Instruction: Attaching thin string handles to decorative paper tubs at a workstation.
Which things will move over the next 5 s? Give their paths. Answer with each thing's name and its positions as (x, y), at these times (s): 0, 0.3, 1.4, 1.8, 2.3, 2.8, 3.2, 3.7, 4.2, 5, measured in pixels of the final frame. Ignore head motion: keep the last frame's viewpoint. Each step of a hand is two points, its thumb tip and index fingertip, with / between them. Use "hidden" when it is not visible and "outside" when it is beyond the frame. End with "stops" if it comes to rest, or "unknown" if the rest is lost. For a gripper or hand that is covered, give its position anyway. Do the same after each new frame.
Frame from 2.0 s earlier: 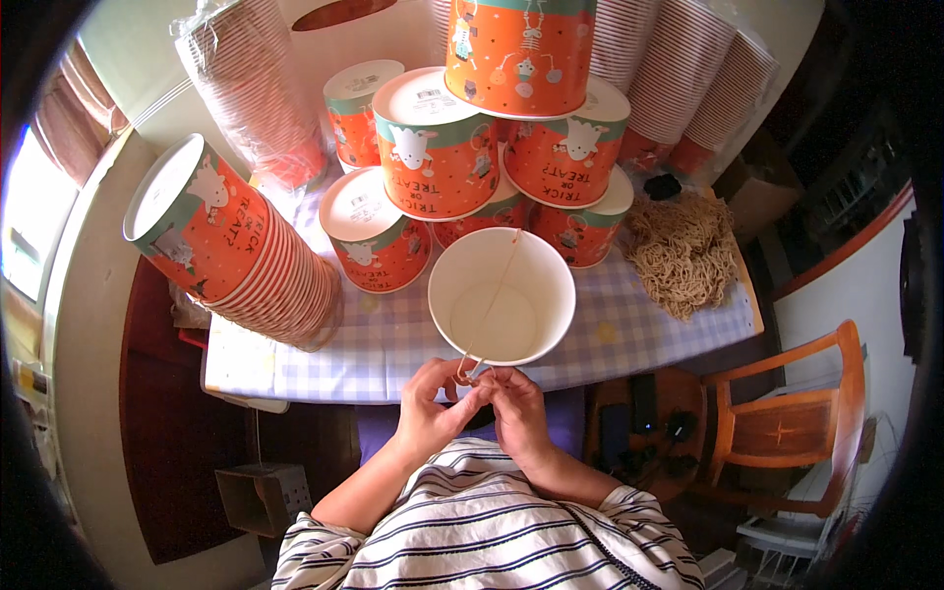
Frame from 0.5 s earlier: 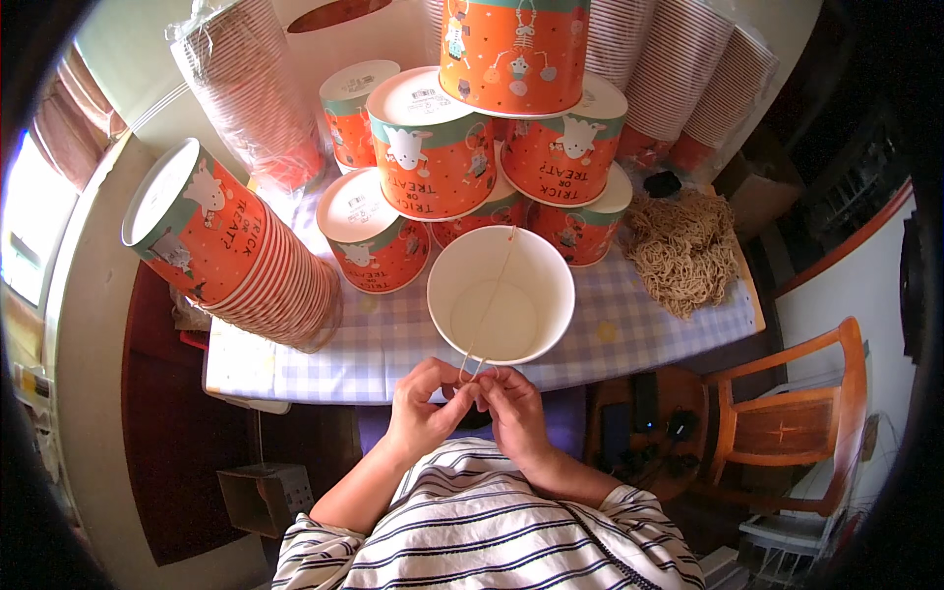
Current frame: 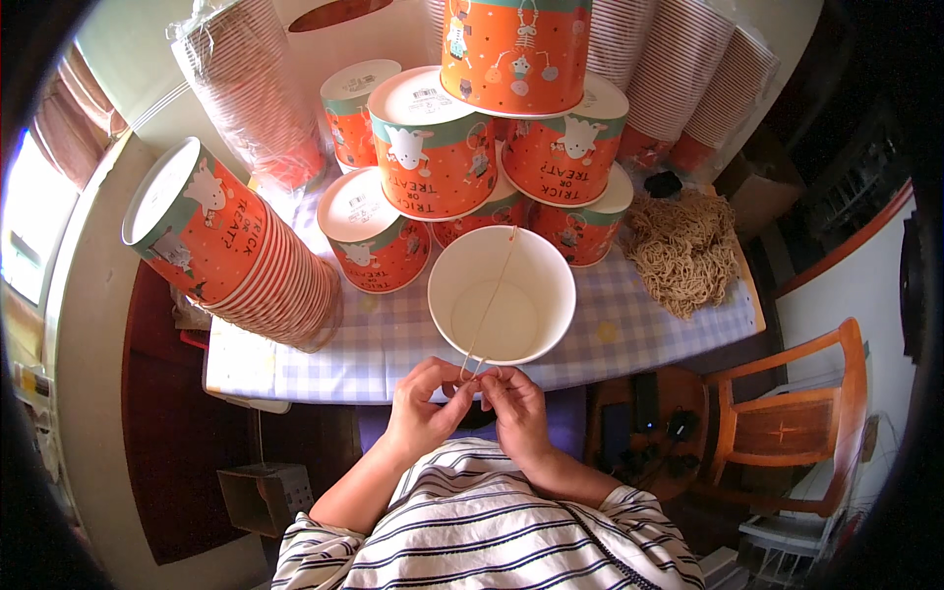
orange Halloween paper tub: (501, 295) (501, 295) (501, 295) (501, 295) (501, 295) (501, 295) (501, 295) (496, 294) (482, 293) (487, 289)
thin tan string handle: (470, 355) (471, 355) (476, 355) (476, 356) (476, 356) (475, 358) (475, 357) (450, 365) (432, 364) (436, 338)
left hand: (473, 387)/(468, 377) (469, 388)/(465, 383) (474, 385)/(467, 378) (469, 383)/(464, 379) (467, 387)/(461, 391) (461, 392)/(458, 395) (460, 393)/(454, 396) (439, 397)/(431, 400) (427, 396)/(416, 402) (475, 386)/(479, 368)
right hand: (487, 378)/(479, 378) (491, 376)/(482, 378) (493, 374)/(483, 377) (494, 374)/(482, 379) (495, 373)/(485, 376) (470, 392)/(469, 383) (473, 387)/(471, 384) (500, 370)/(492, 373) (499, 369)/(489, 375) (502, 366)/(494, 363)

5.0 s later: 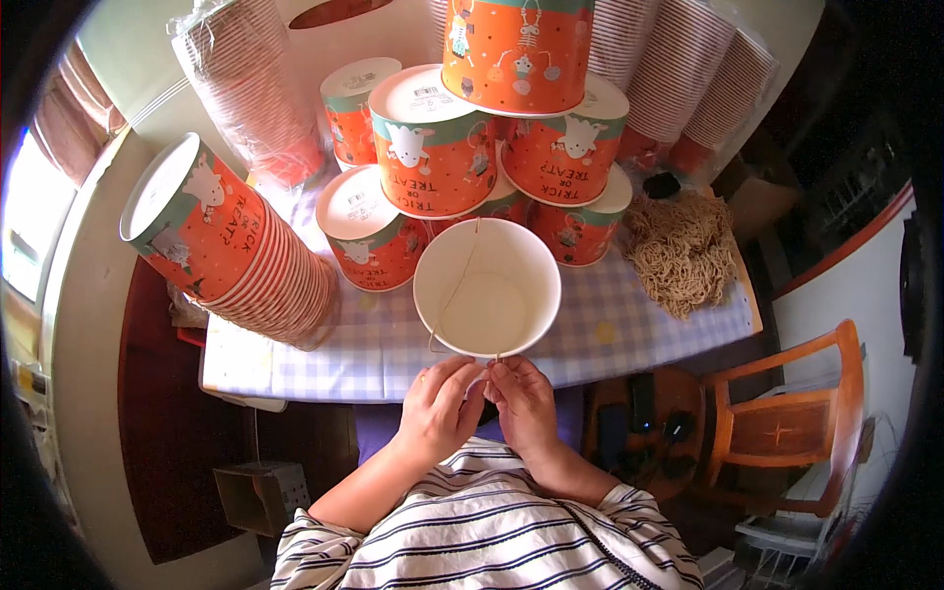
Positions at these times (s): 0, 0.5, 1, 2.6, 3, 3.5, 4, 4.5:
thin tan string handle: (435, 336) (440, 337) (443, 335) (471, 294) stops
left hand: (474, 385)/(479, 367) (474, 380)/(478, 373) (485, 376)/(487, 370) (492, 369)/(521, 342) (487, 361)/(517, 336) (488, 356)/(517, 336) stops

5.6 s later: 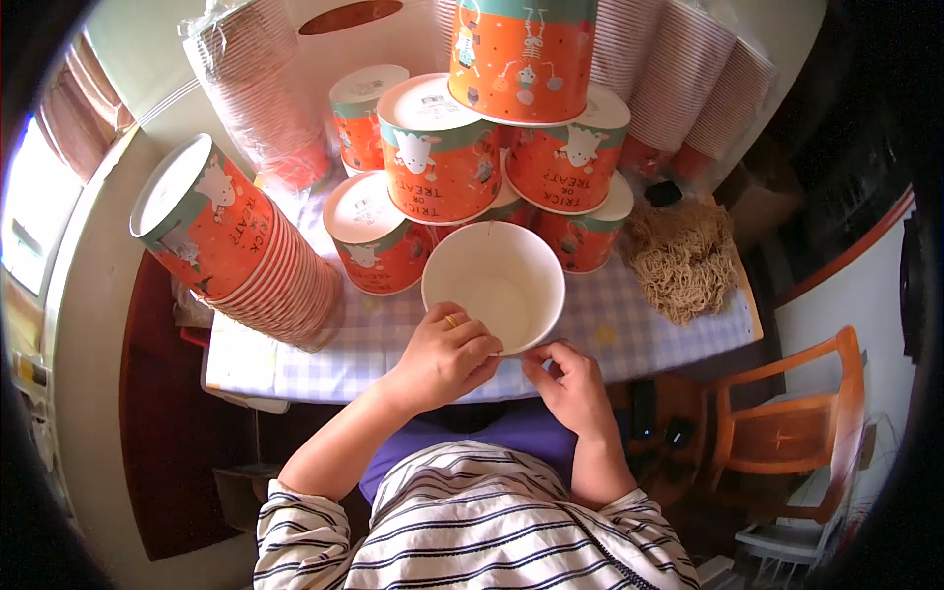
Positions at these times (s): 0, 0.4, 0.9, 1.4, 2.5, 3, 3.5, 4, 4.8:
orange Halloween paper tub: (493, 288) (501, 297) (496, 304) (485, 304) (457, 308) (441, 339) (436, 319) (423, 312) (420, 310)
thin tan string handle: (497, 354) (464, 325) (487, 316) (464, 395) (464, 395) (464, 395) (464, 395) (470, 372) (458, 371)
left hand: (494, 358)/(497, 350) (446, 301)/(424, 273) (436, 298)/(435, 270) (422, 302)/(419, 281) (384, 316)/(386, 289) (381, 357)/(375, 341) (392, 341)/(378, 350) (468, 373)/(455, 360) (457, 376)/(456, 367)
right hand: (529, 363)/(534, 354) (580, 316)/(576, 315) (505, 315)/(498, 306) (565, 385)/(554, 371) (539, 344)/(523, 306) (513, 365)/(501, 352) (487, 377)/(497, 368) (470, 379)/(475, 371) (458, 376)/(462, 367)

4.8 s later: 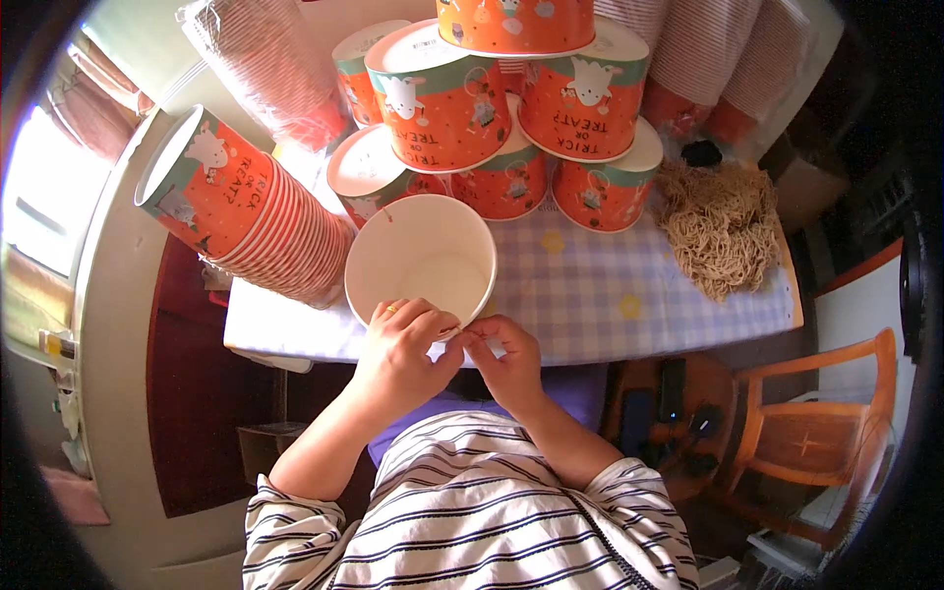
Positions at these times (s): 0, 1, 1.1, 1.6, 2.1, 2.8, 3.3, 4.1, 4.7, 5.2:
orange Halloween paper tub: (420, 265) (422, 264) (422, 264) (421, 266) (422, 264) (424, 264) (424, 263) (425, 263) (444, 295) (425, 287)
left hand: (453, 338)/(453, 329) (459, 341)/(469, 304) (452, 341)/(467, 308) (440, 342)/(460, 303) (440, 341)/(459, 298) (447, 339)/(460, 299) (456, 340)/(468, 299) (453, 338)/(469, 301) (411, 382)/(420, 380) (345, 364)/(357, 338)
right hand: (462, 339)/(467, 329) (460, 341)/(463, 334) (461, 342)/(463, 336) (461, 348)/(468, 331) (460, 338)/(467, 334) (464, 340)/(471, 332) (459, 342)/(466, 337) (457, 343)/(467, 339) (518, 307)/(508, 273) (473, 350)/(479, 320)

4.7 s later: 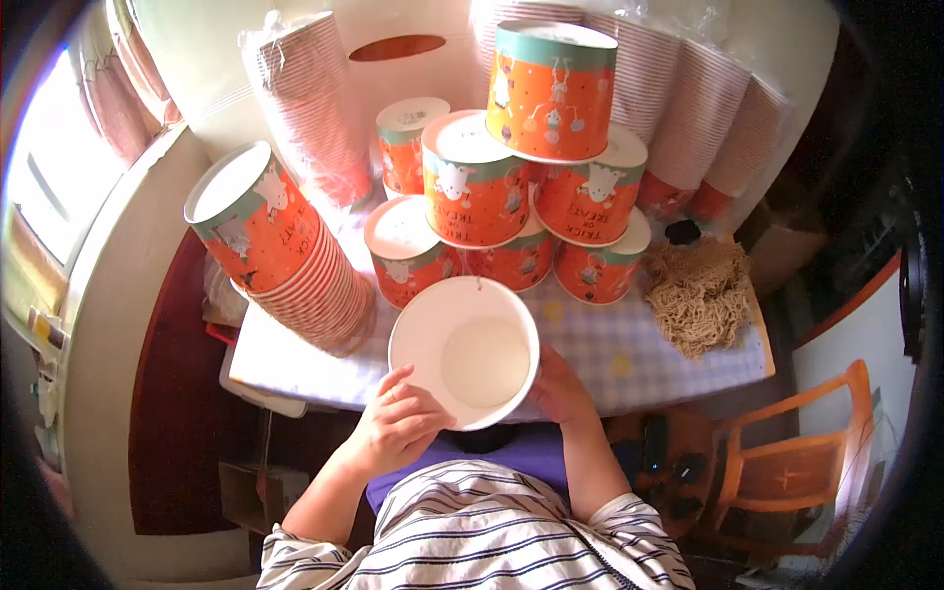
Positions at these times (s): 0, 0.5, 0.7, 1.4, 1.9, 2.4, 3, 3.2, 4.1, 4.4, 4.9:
orange Halloween paper tub: (465, 353) (449, 344) (458, 340) (448, 287) (213, 142) (234, 202) (245, 213) stops
left hand: (436, 425)/(448, 422) (373, 406)/(390, 383) (389, 363)/(403, 346) (345, 380)/(370, 342) (422, 369)/(424, 358) (438, 353)/(437, 343) (437, 355)/(437, 345) (438, 356)/(437, 345) stops
right hand: (528, 366)/(517, 338) (487, 401)/(494, 376) (495, 403)/(504, 384) (528, 367)/(541, 350) (288, 94)/(270, 81) (254, 156)/(248, 157) (259, 166)/(258, 173) (263, 168)/(261, 172) (271, 175)/(261, 178) (296, 182)/(270, 173) (519, 147)/(518, 110)

